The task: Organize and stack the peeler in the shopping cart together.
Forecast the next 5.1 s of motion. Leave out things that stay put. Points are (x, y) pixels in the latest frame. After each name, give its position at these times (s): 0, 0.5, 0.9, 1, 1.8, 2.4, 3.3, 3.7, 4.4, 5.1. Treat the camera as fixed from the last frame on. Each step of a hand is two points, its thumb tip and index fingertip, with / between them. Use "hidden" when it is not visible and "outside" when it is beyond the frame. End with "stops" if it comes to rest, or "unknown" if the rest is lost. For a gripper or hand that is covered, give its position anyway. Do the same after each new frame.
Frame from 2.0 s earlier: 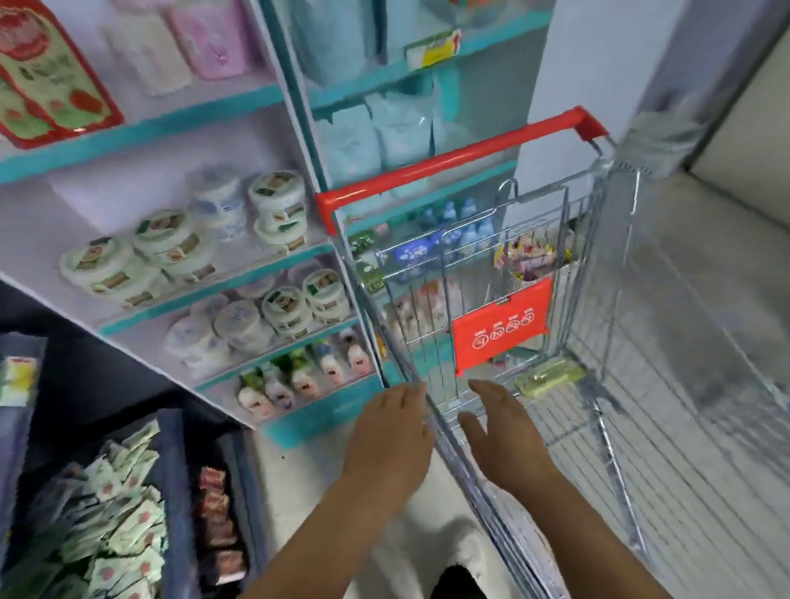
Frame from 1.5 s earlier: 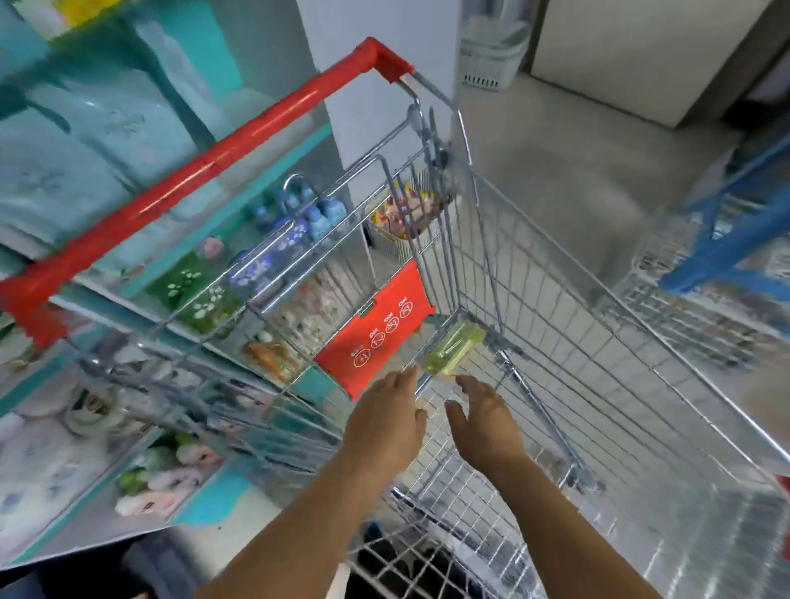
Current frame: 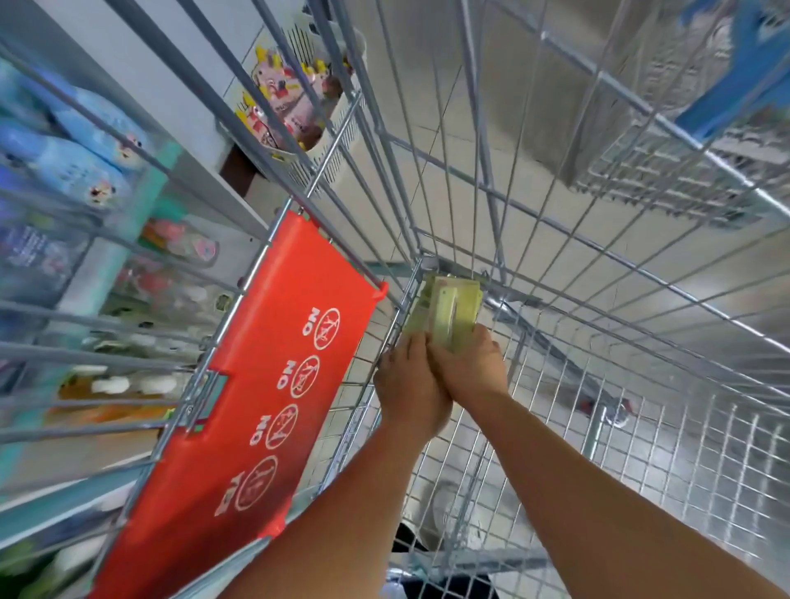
green peeler on yellow-green card: (420, 315) (433, 331) (433, 334) (432, 333) (435, 347) (391, 369) hidden hidden hidden hidden
green peeler on yellow-green card: (454, 315) (467, 332) (461, 337) (461, 338) (467, 352) (511, 343) hidden hidden hidden hidden
left hand: (436, 371)/(426, 335) (442, 376)/(433, 350) (446, 367)/(441, 353) (446, 370)/(436, 350) (443, 373)/(437, 355) (413, 466)/(420, 432) unknown
right hand: (430, 339)/(461, 334) (458, 349)/(486, 335) (455, 358)/(486, 334) (455, 360)/(488, 335) (462, 368)/(481, 347) (484, 437)/(517, 374) unknown

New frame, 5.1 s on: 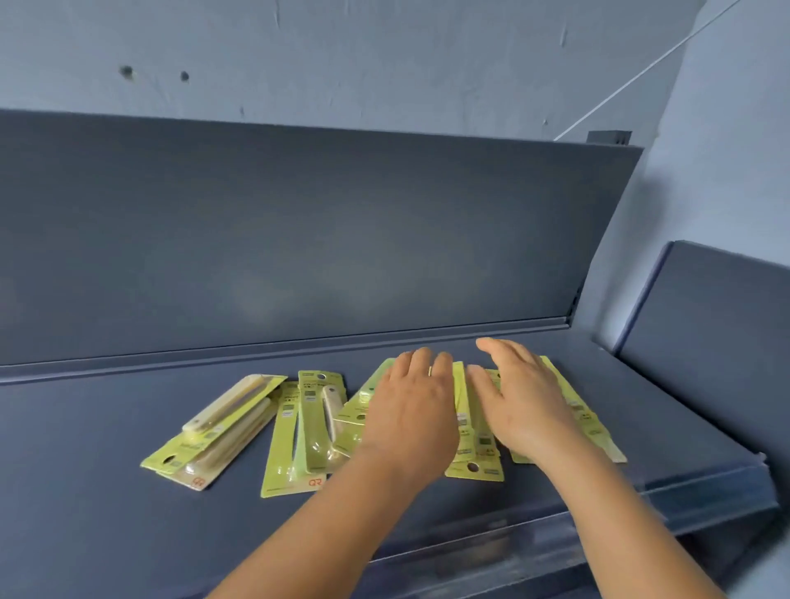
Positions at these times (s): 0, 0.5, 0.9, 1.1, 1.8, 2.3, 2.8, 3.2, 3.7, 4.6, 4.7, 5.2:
beige peeler on yellow-green card: (216, 422) (216, 422) (202, 407) (168, 414) (140, 432) (140, 426) (157, 406) (151, 399) (154, 394) (153, 402) stops
beige peeler on yellow-green card: (230, 447) (230, 447) (230, 447) (230, 447) (238, 411) (231, 414) (210, 406) (208, 399) (206, 394) stops
green peeler on yellow-green card: (285, 445) (285, 445) (285, 445) (285, 445) (285, 445) (285, 445) (285, 445) (285, 445) (285, 445) (303, 404) (295, 400) (269, 389)
beige peeler on yellow-green card: (323, 420) (323, 420) (323, 420) (323, 420) (323, 420) (323, 420) (323, 420) (323, 420) (323, 420) (340, 387) (330, 383) (301, 373)
green peeler on yellow-green card: (528, 397) (536, 414) stops
left hand: (447, 385)/(450, 344) (223, 423)/(223, 375) (200, 444)/(207, 398) (169, 448)/(178, 411) (111, 445)/(142, 396) (157, 429)/(177, 404) (181, 446)/(187, 409) (179, 435)/(190, 392) (178, 422)/(188, 373) (321, 437)/(312, 384) (312, 431)/(303, 381) (280, 417)/(275, 370)
right hand: (471, 359)/(477, 331) (223, 419)/(236, 381) (247, 440)/(256, 413) (251, 435)/(258, 409) (251, 435)/(238, 412) (253, 435)/(227, 429) (224, 425)/(212, 423) (233, 417)/(215, 425) (222, 415)/(206, 414) (340, 412)/(332, 391) (333, 412)/(319, 384) (296, 404)/(293, 375)

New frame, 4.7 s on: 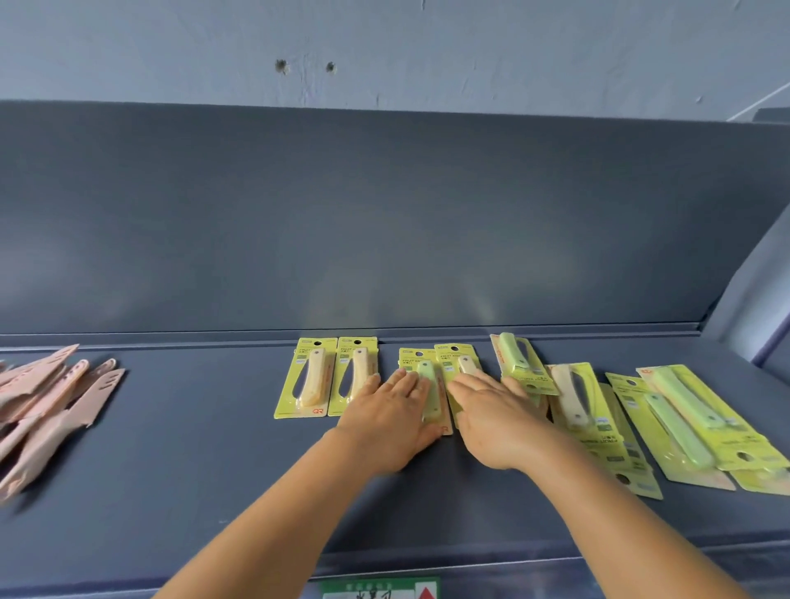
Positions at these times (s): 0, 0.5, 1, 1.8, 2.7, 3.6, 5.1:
green peeler on yellow-green card: (425, 388) (393, 372) (384, 366) (388, 375) stops
beige peeler on yellow-green card: (463, 374) (430, 361) (431, 364) (434, 363) (447, 378) (431, 364) (432, 374)
green peeler on yellow-green card: (504, 430) (504, 430) (504, 430) (504, 430) (522, 388) (477, 371) (463, 372)
green peeler on yellow-green card: (522, 363) (522, 363) (522, 363) (522, 363) (522, 363) (522, 363) (568, 389)
beige peeler on yellow-green card: (581, 401) (581, 401) (581, 401) (581, 401) (581, 401) (581, 401) (633, 387)
left hand: (445, 420)/(428, 369) (411, 402)/(399, 356) (400, 398)/(400, 353) (471, 408)/(473, 362) (528, 406)/(488, 378) (456, 394)/(454, 367) (565, 394)/(553, 370)
right hand: (465, 403)/(444, 374) (425, 392)/(416, 362) (423, 392)/(420, 365) (486, 383)/(466, 349) (533, 392)/(525, 373) (471, 377)/(469, 362) (641, 414)/(634, 367)

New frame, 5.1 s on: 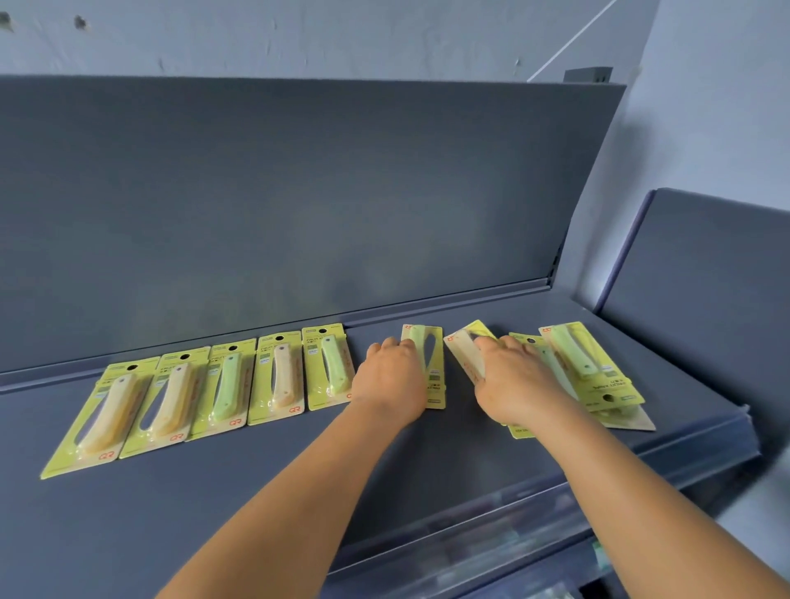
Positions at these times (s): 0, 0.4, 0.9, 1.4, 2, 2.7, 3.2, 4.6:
green peeler on yellow-green card: (423, 364) (437, 362) (481, 400) (407, 384) (370, 348) (364, 347) (371, 355) (371, 355)
beige peeler on yellow-green card: (475, 353) (491, 350) (494, 355) (454, 357) (416, 344) (407, 342) stops
beige peeler on yellow-green card: (522, 427) (522, 427) (522, 427) (522, 427) (522, 427) (522, 427) hidden (506, 386)
left hand: (414, 372)/(405, 349) (421, 368)/(415, 355) (481, 398)/(485, 366) (449, 402)/(428, 368) (398, 376)/(390, 335) (396, 371)/(385, 333) (467, 384)/(463, 327) (505, 374)/(487, 369)
right hand: (481, 379)/(477, 333) (504, 366)/(499, 330) (528, 361)/(493, 322) (473, 354)/(439, 348) (431, 362)/(409, 342) (421, 358)/(406, 321) (473, 343)/(462, 308) (501, 354)/(491, 336)

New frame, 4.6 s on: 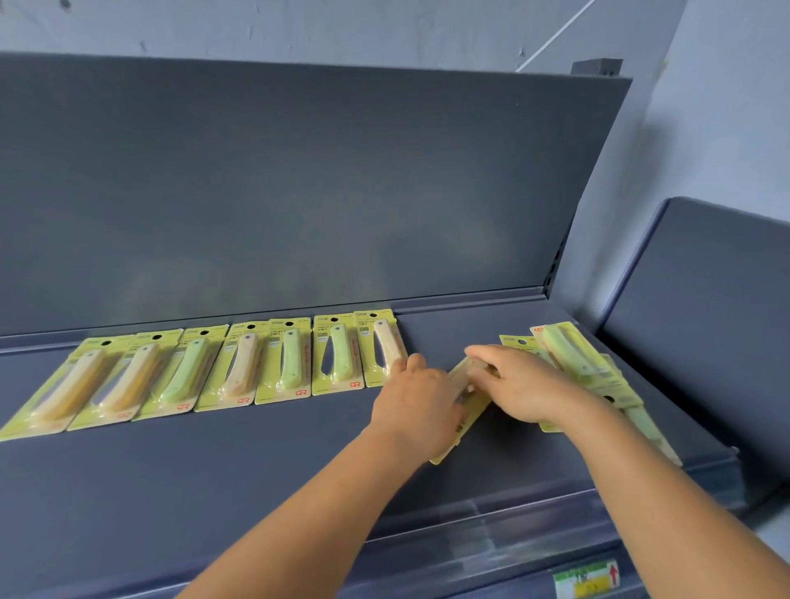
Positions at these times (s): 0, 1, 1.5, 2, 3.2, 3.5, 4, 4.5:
beige peeler on yellow-green card: (464, 398) (432, 333) (415, 333) (427, 330) (427, 308) (446, 314) stops
green peeler on yellow-green card: (525, 347) (525, 347) (525, 347) (518, 352) (471, 325) (472, 318) stops
green peeler on yellow-green card: (580, 361) (580, 361) (580, 361) (580, 361) (580, 361) (580, 361) (550, 322) (567, 295)
left hand: (462, 385)/(448, 377) (408, 363)/(409, 337) (408, 359)/(411, 334) (454, 366)/(446, 332) (457, 353)/(455, 314) (539, 373)/(524, 335) (563, 362)/(533, 346) (516, 324)/(539, 299)
right hand: (467, 364)/(463, 344) (437, 328)/(443, 304) (426, 321)/(434, 319) (526, 378)/(523, 366) (490, 332)/(486, 305) (572, 351)/(558, 331) (568, 349)/(548, 322) (553, 309)/(558, 290)

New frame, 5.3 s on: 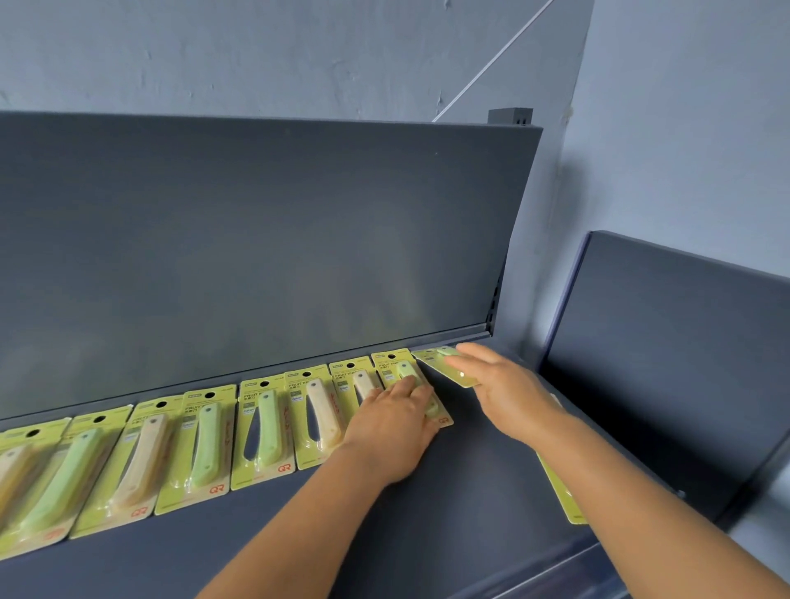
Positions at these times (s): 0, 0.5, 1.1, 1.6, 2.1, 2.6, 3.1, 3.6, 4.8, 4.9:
green peeler on yellow-green card: (565, 488) (565, 488) (555, 458) (494, 374) (480, 356) (493, 363) (493, 363) hidden hidden hidden
left hand: (436, 412)/(429, 375) (437, 411)/(430, 374) (470, 420)/(471, 377) (471, 419)/(471, 383) (469, 419)/(468, 380) (445, 413)/(427, 372) (408, 394)/(397, 352) outside outside outside
right hand: (482, 377)/(444, 352) (453, 407)/(442, 366) (547, 451)/(537, 412) (507, 389)/(497, 364) (476, 361)/(481, 346) (450, 389)/(439, 361) (418, 377)/(418, 349) outside unknown

